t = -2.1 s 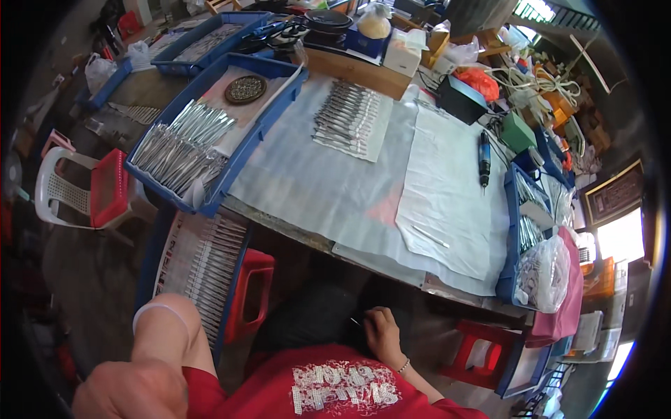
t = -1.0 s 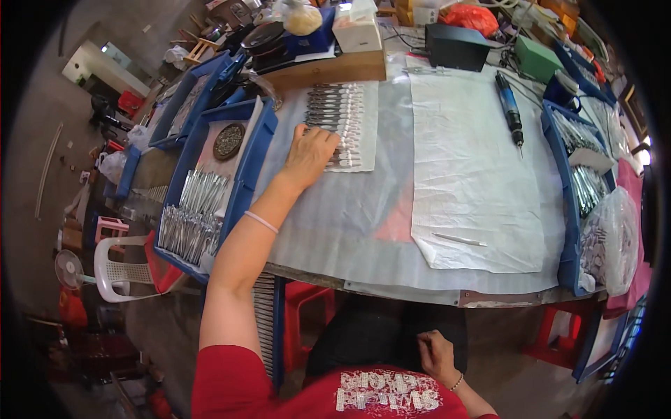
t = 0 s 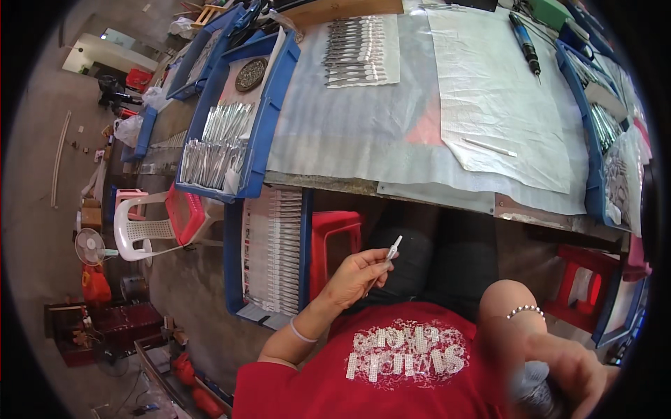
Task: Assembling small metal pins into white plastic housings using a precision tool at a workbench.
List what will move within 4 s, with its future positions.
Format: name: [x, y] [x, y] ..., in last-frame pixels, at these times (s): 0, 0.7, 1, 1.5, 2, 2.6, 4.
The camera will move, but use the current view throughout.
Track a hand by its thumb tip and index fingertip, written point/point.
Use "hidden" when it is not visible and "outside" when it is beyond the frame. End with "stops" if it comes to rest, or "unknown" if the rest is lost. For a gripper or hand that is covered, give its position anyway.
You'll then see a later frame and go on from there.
metal drawing compass with white head: [383, 266] [393, 274] [401, 270] [402, 255] [404, 256] [409, 254] [403, 248]
small screwdriver: [533, 385] [455, 254] [434, 251] [430, 257] [423, 253] [428, 255] [421, 249]
left hand: [386, 264]/[395, 253] [396, 256]/[408, 278] [400, 264]/[408, 279] [406, 254]/[415, 262] [408, 255]/[415, 264] [410, 257]/[405, 259] [407, 253]/[408, 261]

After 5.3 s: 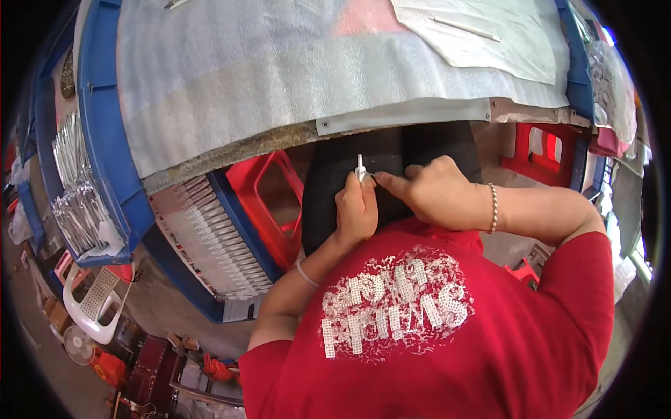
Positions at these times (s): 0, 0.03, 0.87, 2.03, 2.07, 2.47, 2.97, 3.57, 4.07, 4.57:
small screwdriver: [384, 179] [384, 180] [393, 177] [394, 179] [395, 176] [381, 177] [399, 183] [388, 181] [393, 172] [375, 174]
right hand: [408, 195]/[389, 178] [405, 193]/[388, 177] [393, 184]/[388, 172] [396, 191]/[391, 177] [394, 187]/[390, 175] [406, 198]/[385, 179] [407, 202]/[396, 182] [411, 202]/[396, 184] [397, 175]/[392, 170] [405, 188]/[381, 173]

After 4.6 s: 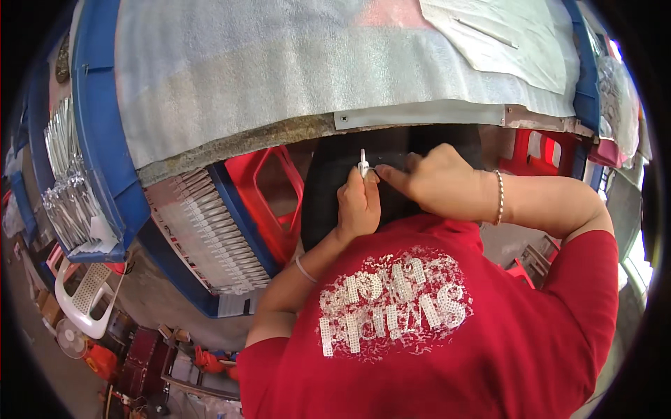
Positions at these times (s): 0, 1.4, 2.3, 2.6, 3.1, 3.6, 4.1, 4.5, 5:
metal drawing compass with white head: [363, 171] [368, 171] [371, 184] [378, 199] [382, 193] [377, 195] [371, 205] [370, 203] [365, 192]
small screwdriver: [382, 171] [386, 172] [411, 178] stops
left hand: [371, 177]/[371, 182] [375, 176]/[374, 180] [382, 195]/[389, 191] [379, 201]/[376, 196] [379, 201]/[379, 192] [372, 204]/[372, 197] [367, 212]/[367, 205] [366, 212]/[366, 204] [359, 201]/[361, 192]
right hand: [412, 187]/[388, 170] [417, 195]/[395, 175] [401, 218]/[398, 208] [372, 223]/[378, 233] [374, 221]/[384, 233] [366, 224]/[377, 235] [363, 233]/[374, 243] [364, 231]/[371, 241] [353, 222]/[365, 234]

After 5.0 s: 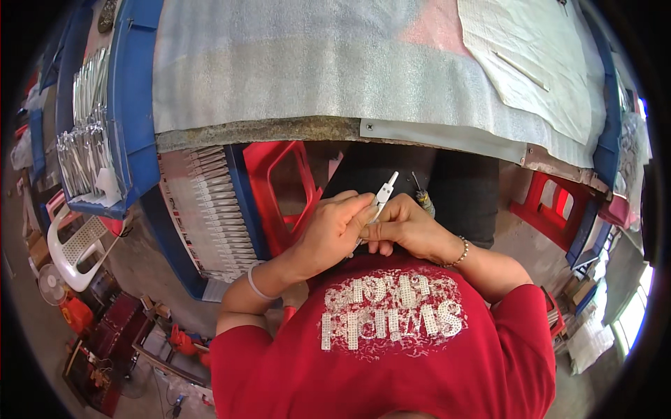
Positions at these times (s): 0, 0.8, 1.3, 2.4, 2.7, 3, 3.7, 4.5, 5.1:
metal drawing compass with white head: [379, 203] [369, 218] [361, 212] [383, 201] [385, 199] [388, 197] [387, 188] stops
small screwdriver: [423, 198] [423, 198] [423, 198] [417, 212] [421, 213] [408, 210] [412, 198] [411, 205] [417, 192]
left hand: [371, 211]/[374, 202] [368, 220]/[371, 215] [347, 215]/[368, 214] [390, 205]/[401, 209] [391, 204]/[399, 210] [392, 204]/[387, 206] [391, 198]/[386, 201] [389, 195]/[392, 209] [390, 195]/[389, 198]
right hand: [360, 231]/[369, 246] [359, 242]/[364, 253] [427, 211]/[439, 190] [436, 242]/[426, 214] [438, 227]/[429, 203] [421, 231]/[418, 215] [419, 214]/[415, 197] [436, 233]/[418, 204] [417, 197]/[415, 192]

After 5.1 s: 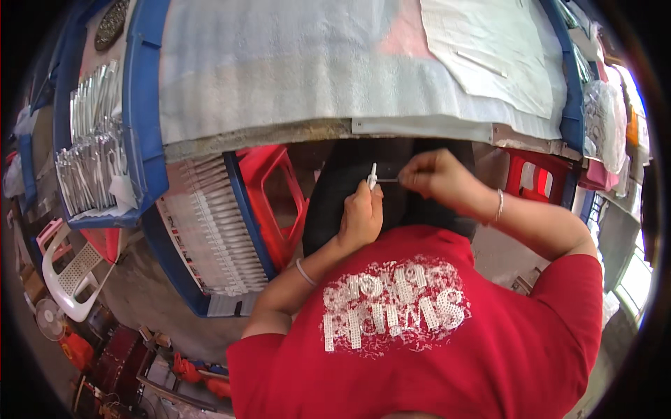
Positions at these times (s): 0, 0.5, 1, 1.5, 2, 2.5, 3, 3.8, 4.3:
small screwdriver: [401, 180] [385, 181] [392, 183] [396, 182] [384, 180] [389, 187] [380, 182] [390, 186] [381, 182]
right hand: [402, 185]/[399, 181] [408, 200]/[399, 184] [408, 197]/[402, 184] [391, 193]/[379, 179] [406, 196]/[385, 183] [392, 198]/[375, 177] [407, 202]/[381, 179] [394, 192]/[389, 182] [401, 199]/[384, 181]

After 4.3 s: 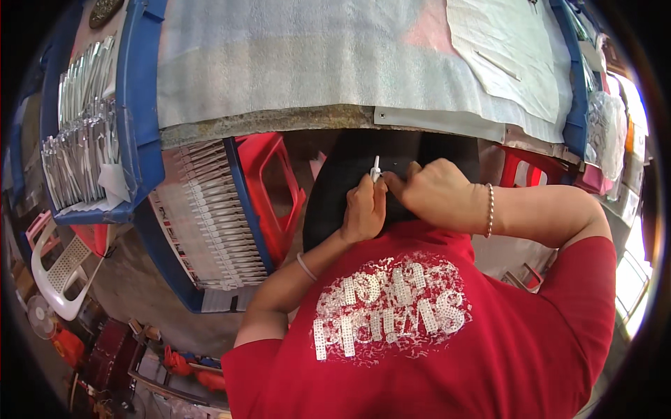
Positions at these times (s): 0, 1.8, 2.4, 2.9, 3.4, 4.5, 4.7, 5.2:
metal drawing compass with white head: [375, 175] [473, 187] [483, 164] [506, 165] [483, 164] [513, 187] [503, 189] [505, 188]
small screwdriver: [388, 177] [486, 194] stops
small crumpled white cloth: hidden [593, 151] [593, 151] [590, 143] [523, 123] [592, 149] [601, 144] [601, 144]
left hand: [383, 181]/[380, 184] [478, 162]/[487, 193] [485, 144]/[494, 170] [507, 178]/[507, 157] [471, 174]/[481, 156] [520, 184]/[515, 208] [508, 191]/[505, 212] [494, 161]/[506, 198]
right hand: [410, 195]/[393, 177] [540, 134]/[539, 125] [576, 111]/[580, 103] [593, 152]/[595, 145] [525, 142]/[530, 136] [597, 153]/[597, 141] [541, 160]/[530, 151] [522, 130]/[514, 133]

